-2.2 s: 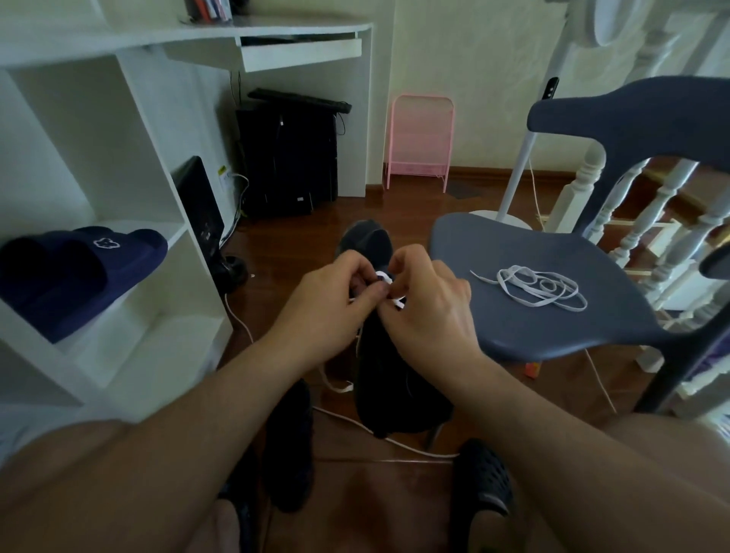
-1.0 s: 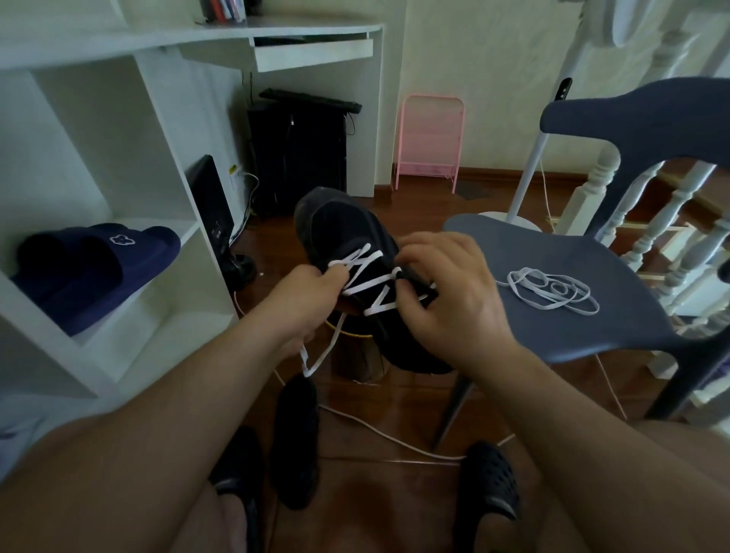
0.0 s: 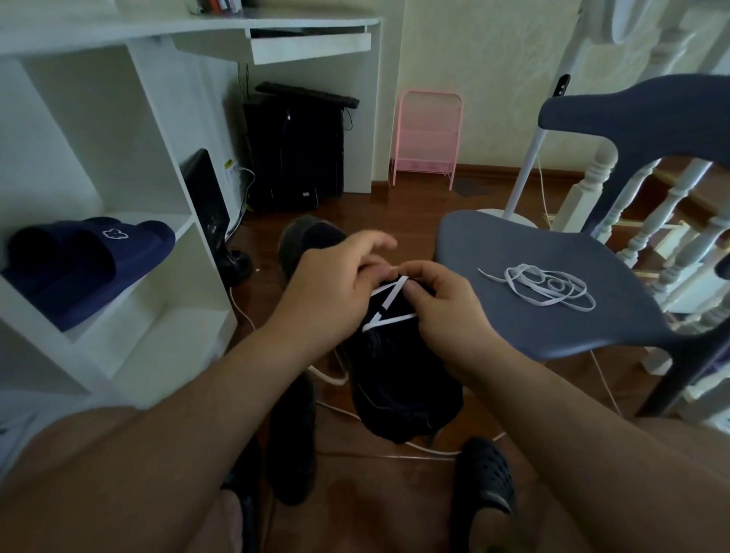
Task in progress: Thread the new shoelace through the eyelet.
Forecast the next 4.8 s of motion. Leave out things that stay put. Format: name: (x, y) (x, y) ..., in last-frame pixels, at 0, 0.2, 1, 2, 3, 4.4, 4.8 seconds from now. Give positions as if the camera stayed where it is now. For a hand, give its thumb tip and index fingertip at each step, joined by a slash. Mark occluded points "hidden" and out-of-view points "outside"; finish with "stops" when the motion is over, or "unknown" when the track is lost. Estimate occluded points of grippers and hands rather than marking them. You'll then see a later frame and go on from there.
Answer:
black sneaker: (382, 331) (384, 330) (391, 326) (399, 283) (345, 270) (372, 303) (382, 319)
white shoelace: (388, 302) (391, 301) (393, 294) (405, 255) (356, 245) (400, 277) (391, 285)
left hand: (382, 259)/(396, 236) (384, 268)/(397, 269) (392, 276)/(385, 252) (400, 323)/(366, 297) (301, 261)/(309, 250) (346, 259)/(351, 259) (360, 263)/(364, 285)
right hand: (407, 278)/(389, 277) (410, 280)/(391, 280) (410, 273)/(396, 264) (445, 256)/(431, 246) (449, 247)/(441, 244) (403, 265)/(415, 252) (399, 270)/(393, 266)

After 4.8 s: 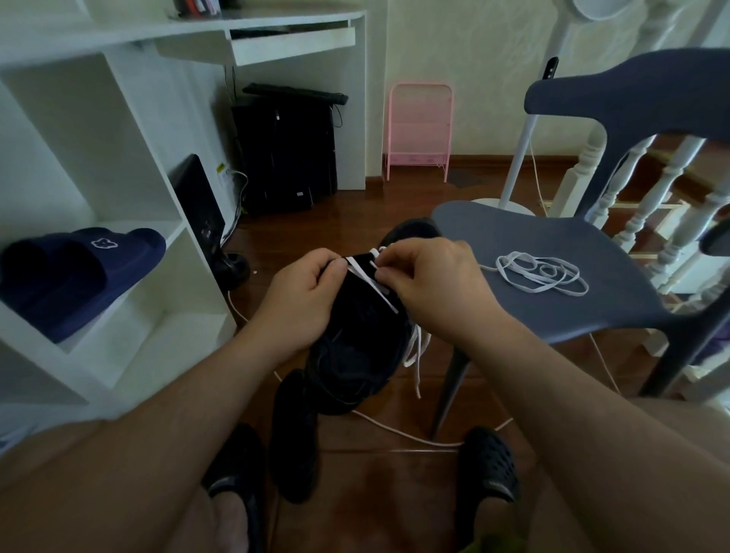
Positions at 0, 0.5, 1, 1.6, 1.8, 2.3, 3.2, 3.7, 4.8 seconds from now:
black sneaker: (367, 314) (379, 312) (378, 311) (378, 299) (385, 284) (393, 292) (371, 317) (363, 268) (386, 263)
white shoelace: (374, 279) (385, 285) (379, 275) (385, 287) (380, 290) (389, 275) (390, 292) (365, 231) (377, 240)
left hand: (342, 259)/(348, 281) (362, 269)/(376, 271) (367, 283)/(370, 248) (354, 277)/(377, 257) (350, 270)/(360, 260) (367, 284)/(386, 253) (353, 297)/(350, 238) (343, 264)/(326, 221) (323, 283)/(324, 283)
right hand: (381, 264)/(376, 260) (391, 257)/(384, 264) (387, 261)/(387, 257) (397, 263)/(406, 240) (391, 258)/(404, 235) (395, 246)/(414, 227) (386, 262)/(413, 277) (392, 266)/(410, 290) (434, 239)/(440, 250)

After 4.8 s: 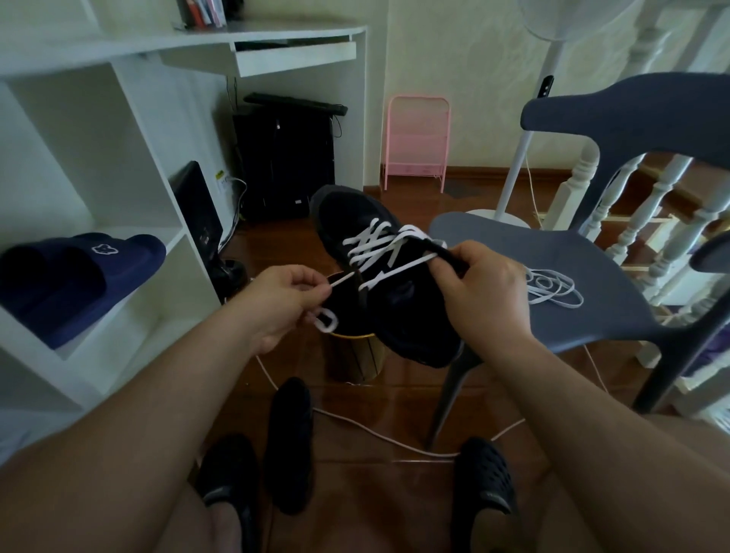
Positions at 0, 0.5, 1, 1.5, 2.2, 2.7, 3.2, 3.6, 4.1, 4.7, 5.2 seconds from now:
black sneaker: (388, 274) (399, 265) (382, 277) (373, 294) (368, 325) (365, 318) (375, 297) (380, 331) (369, 309) (369, 327) (367, 326)
white shoelace: (379, 251) (385, 239) (375, 256) (369, 271) (344, 303) (351, 292) (360, 265) (377, 283) (358, 281) (362, 285) (363, 287)
left hand: (325, 293)/(326, 293) (332, 286)/(332, 277) (363, 260)/(356, 247) (345, 259)/(357, 247) (346, 241)/(349, 279) (334, 272)/(324, 302) (314, 259)/(331, 263) (305, 279)/(329, 263) (336, 267)/(340, 267) (353, 302)/(355, 301) (349, 312)/(356, 309)
right hand: (435, 251)/(440, 262) (442, 245)/(445, 255) (422, 260)/(433, 274) (412, 266)/(414, 268) (395, 294)/(405, 299) (399, 284)/(409, 294) (417, 264)/(427, 262) (424, 297)/(413, 302) (375, 329)/(381, 293) (400, 309)/(399, 298) (399, 303)/(388, 300)

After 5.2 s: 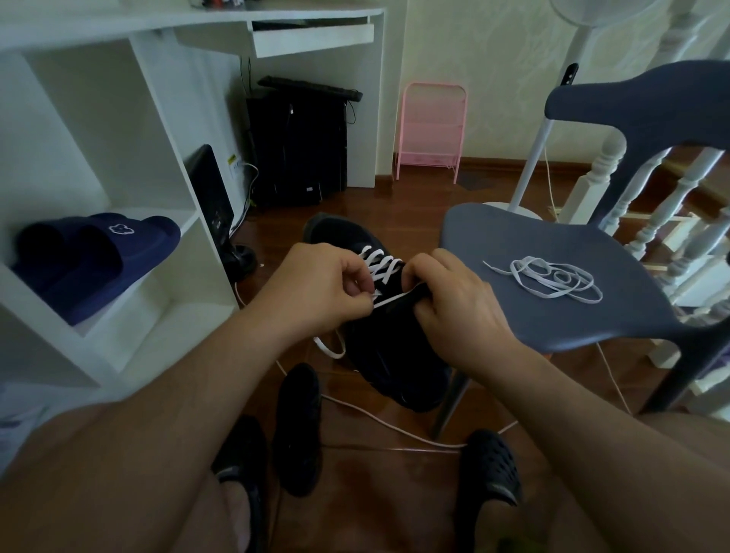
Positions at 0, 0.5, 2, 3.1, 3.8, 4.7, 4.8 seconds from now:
black sneaker: (386, 314) (392, 302) (400, 300) (387, 322) (395, 287) (384, 324) (389, 326)
white shoelace: (382, 274) (391, 260) (402, 264) (365, 328) (392, 268) (392, 287) (400, 288)
left hand: (367, 299)/(374, 296) (391, 281)/(402, 265) (411, 261)/(398, 244) (406, 297)/(388, 246) (397, 268)/(369, 210) (392, 270)/(368, 231) (394, 273)/(382, 237)
right hand: (420, 292)/(408, 287) (421, 283)/(411, 276) (427, 270)/(412, 248) (414, 287)/(406, 286) (428, 266)/(426, 255) (410, 285)/(397, 260) (419, 284)/(405, 268)

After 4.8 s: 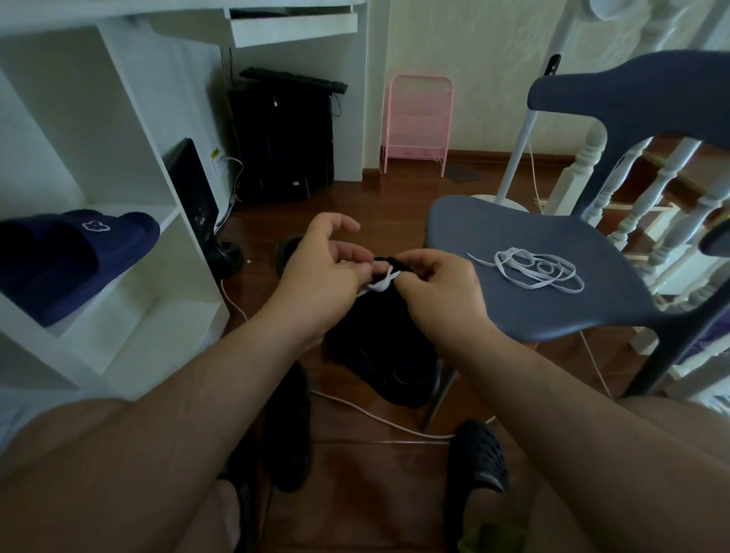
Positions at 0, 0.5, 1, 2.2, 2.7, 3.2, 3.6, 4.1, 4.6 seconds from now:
black sneaker: (371, 319) (386, 254) (384, 232) (352, 275) (360, 328) (377, 330) (374, 336) (374, 304) (380, 279)
white shoelace: (382, 280) (377, 219) (382, 215) (370, 249) (396, 301) (374, 281) (366, 285) (375, 255) (381, 240)
left hand: (375, 266)/(363, 230) (369, 266)/(373, 267) (334, 243)/(337, 247) (315, 238)/(314, 233) (357, 276)/(364, 285) (368, 288)/(363, 278) (373, 298)/(369, 270) (348, 265)/(339, 256) (339, 272)/(341, 266)
right hand: (400, 276)/(387, 260) (430, 243)/(423, 219) (420, 238)/(407, 249) (442, 275)/(446, 277) (383, 263)/(372, 264) (382, 267)/(375, 271) (373, 277)/(372, 272) (388, 266)/(420, 285) (428, 273)/(434, 285)

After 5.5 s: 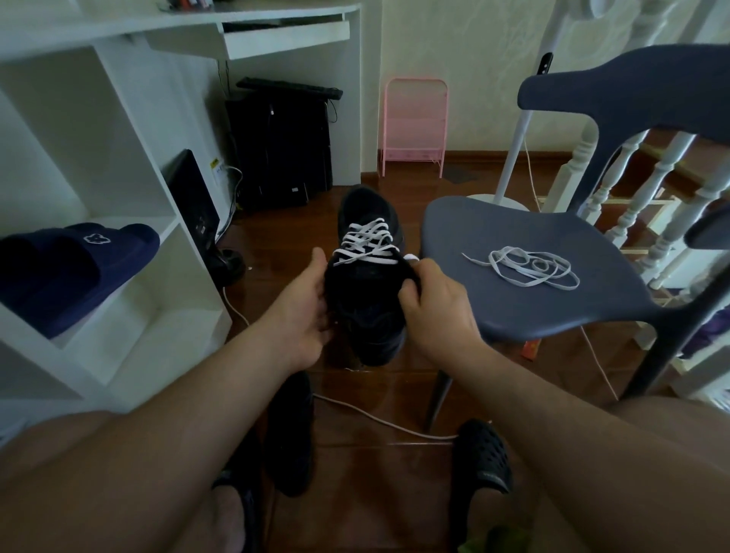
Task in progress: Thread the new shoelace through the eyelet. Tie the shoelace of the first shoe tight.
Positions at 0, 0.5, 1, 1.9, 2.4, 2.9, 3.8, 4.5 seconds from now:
black sneaker: (368, 276) (348, 291) (361, 379) (364, 448) (364, 448) (364, 448) (367, 443) (369, 444)
white shoelace: (367, 243) (342, 261) (358, 354) (364, 438) (365, 441) (364, 438) (368, 431) (371, 434)
left hand: (319, 252)/(350, 277) (299, 268)/(319, 269) (319, 360)/(336, 356) (354, 420)/(352, 419) (352, 420)/(351, 425) (339, 421)/(342, 422) (343, 428)/(342, 428) (357, 428)/(352, 432)
right hand: (408, 277)/(405, 269) (365, 305)/(368, 289) (394, 354)/(382, 356) (381, 425)/(377, 423) (377, 428)/(375, 431) (381, 424)/(382, 423) (389, 433)/(385, 430) (382, 426)/(385, 431)

